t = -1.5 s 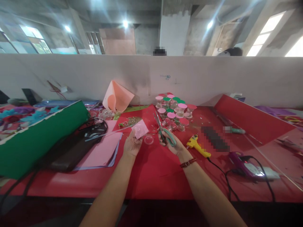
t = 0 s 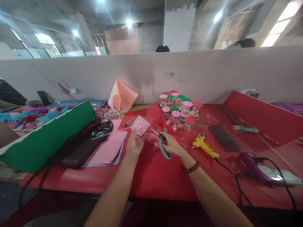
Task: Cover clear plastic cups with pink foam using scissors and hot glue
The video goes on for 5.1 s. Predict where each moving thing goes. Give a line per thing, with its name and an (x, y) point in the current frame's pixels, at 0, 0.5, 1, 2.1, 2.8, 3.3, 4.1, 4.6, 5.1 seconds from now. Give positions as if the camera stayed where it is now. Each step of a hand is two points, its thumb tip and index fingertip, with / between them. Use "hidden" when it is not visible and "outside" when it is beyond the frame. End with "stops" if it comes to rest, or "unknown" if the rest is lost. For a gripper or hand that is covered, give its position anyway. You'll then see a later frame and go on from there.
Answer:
green-handled scissors: (161, 142) (161, 140) (161, 141) (164, 139) (164, 140) (164, 141) (163, 142) (163, 141) (166, 138)
clear cup with pink foam cover: (140, 127) (145, 128) (144, 128) (147, 130) (148, 131) (147, 130) (144, 130) (144, 130) (149, 130)
left hand: (137, 129)/(137, 124) (142, 130)/(142, 125) (141, 130)/(142, 125) (144, 130)/(144, 127) (145, 131)/(145, 126) (144, 129)/(143, 127) (140, 128)/(139, 128) (144, 130)/(141, 126) (146, 133)/(143, 125)
right hand: (156, 144)/(158, 137) (156, 143)/(158, 137) (156, 144)/(157, 141) (158, 140)/(156, 138) (158, 142)/(159, 142) (158, 143)/(157, 142) (157, 144)/(157, 145) (158, 142)/(158, 141) (160, 141)/(161, 140)

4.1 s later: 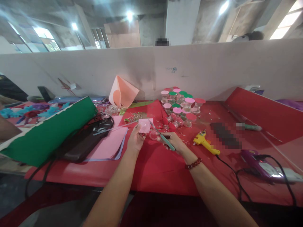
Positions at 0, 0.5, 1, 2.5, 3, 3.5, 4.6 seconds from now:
clear cup with pink foam cover: (144, 127) (144, 126) (149, 126) (148, 127) (146, 125) (151, 127) (148, 126)
left hand: (140, 125)/(140, 124) (145, 127)/(141, 122) (147, 130)/(144, 122) (146, 127)/(144, 126) (143, 126)/(141, 125) (148, 128)/(147, 125) (146, 127)/(144, 124)
right hand: (157, 140)/(157, 141) (158, 138)/(158, 138) (161, 137)/(161, 136) (159, 140)/(158, 138) (158, 140)/(158, 140) (160, 136)/(160, 135) (160, 138)/(160, 138)

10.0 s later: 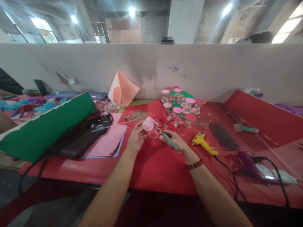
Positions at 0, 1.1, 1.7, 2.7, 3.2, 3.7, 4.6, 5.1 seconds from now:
green-handled scissors: (166, 137) (166, 136) (165, 137) (167, 138) (166, 139) (173, 132) (169, 134) (170, 134)
clear cup with pink foam cover: (148, 125) (149, 126) (147, 126) (150, 128) (147, 129) (145, 131) (141, 137) (141, 137)
left hand: (145, 125)/(143, 123) (147, 126)/(144, 122) (144, 125)/(141, 122) (148, 127)/(146, 122) (144, 126)/(144, 121) (143, 131)/(144, 131) unknown
right hand: (159, 138)/(159, 137) (160, 138)/(160, 137) (159, 140)/(158, 138) (160, 137)/(160, 137) (159, 141)/(159, 141) (168, 129)/(165, 131) (163, 132)/(165, 134) (163, 132)/(165, 131)

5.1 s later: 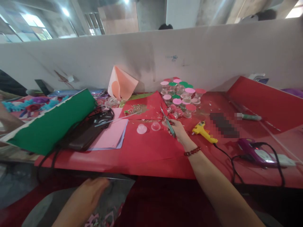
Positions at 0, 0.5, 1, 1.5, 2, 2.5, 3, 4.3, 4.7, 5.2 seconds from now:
green-handled scissors: (168, 124) (165, 124) (164, 124) (164, 126) (176, 131) stops
clear cup with pink foam cover: (142, 129) (143, 128) (145, 120) (144, 122) (146, 125) (148, 127) (150, 125) (152, 122) (137, 122) (138, 125)
left hand: (107, 179)/(115, 179) (144, 128)/(147, 123) (140, 117)/(142, 113) (140, 119)/(144, 115) (145, 120)/(147, 123) (143, 119)/(151, 126) (145, 120)/(156, 126) (147, 121)/(155, 126) (141, 125)/(137, 122) (130, 122)/(125, 118)
right hand: (162, 123)/(164, 123) (165, 127)/(166, 121) (165, 128)/(165, 123) (167, 130)/(167, 127) (150, 124)/(149, 124) (153, 126)/(151, 125) (154, 125)/(153, 125) (155, 123)/(154, 125) (164, 117)/(163, 122) (160, 122)/(159, 126)

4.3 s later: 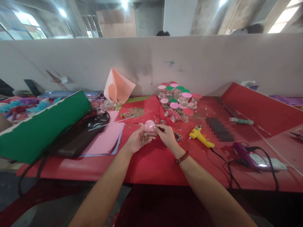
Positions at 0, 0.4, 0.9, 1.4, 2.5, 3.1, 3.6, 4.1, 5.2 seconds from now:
clear cup with pink foam cover: (150, 127) (134, 127) (135, 129) (136, 129) (149, 138) stops
clear plastic cup: (153, 130) (153, 130) (153, 130) (153, 130) (161, 124) (153, 124) (139, 117) stops
yellow hot glue gun: (200, 136) (200, 136) (200, 136) (200, 136) (200, 136) (200, 136) (200, 136) (197, 133) (166, 118)
left hand: (144, 125)/(153, 130) (138, 130)/(134, 127) (127, 126)/(121, 122) (141, 129)/(136, 117) (146, 123)/(146, 126) (156, 129)/(154, 118) (138, 116)/(138, 115) (140, 122)/(139, 115) (138, 121)/(139, 115)
right hand: (153, 128)/(151, 130) (162, 122)/(160, 126) (157, 126)/(156, 130) (156, 130)/(155, 121) (162, 120)/(159, 120) (157, 123)/(156, 120) (170, 122)/(167, 123) (202, 142)/(201, 136) (161, 122)/(162, 127)

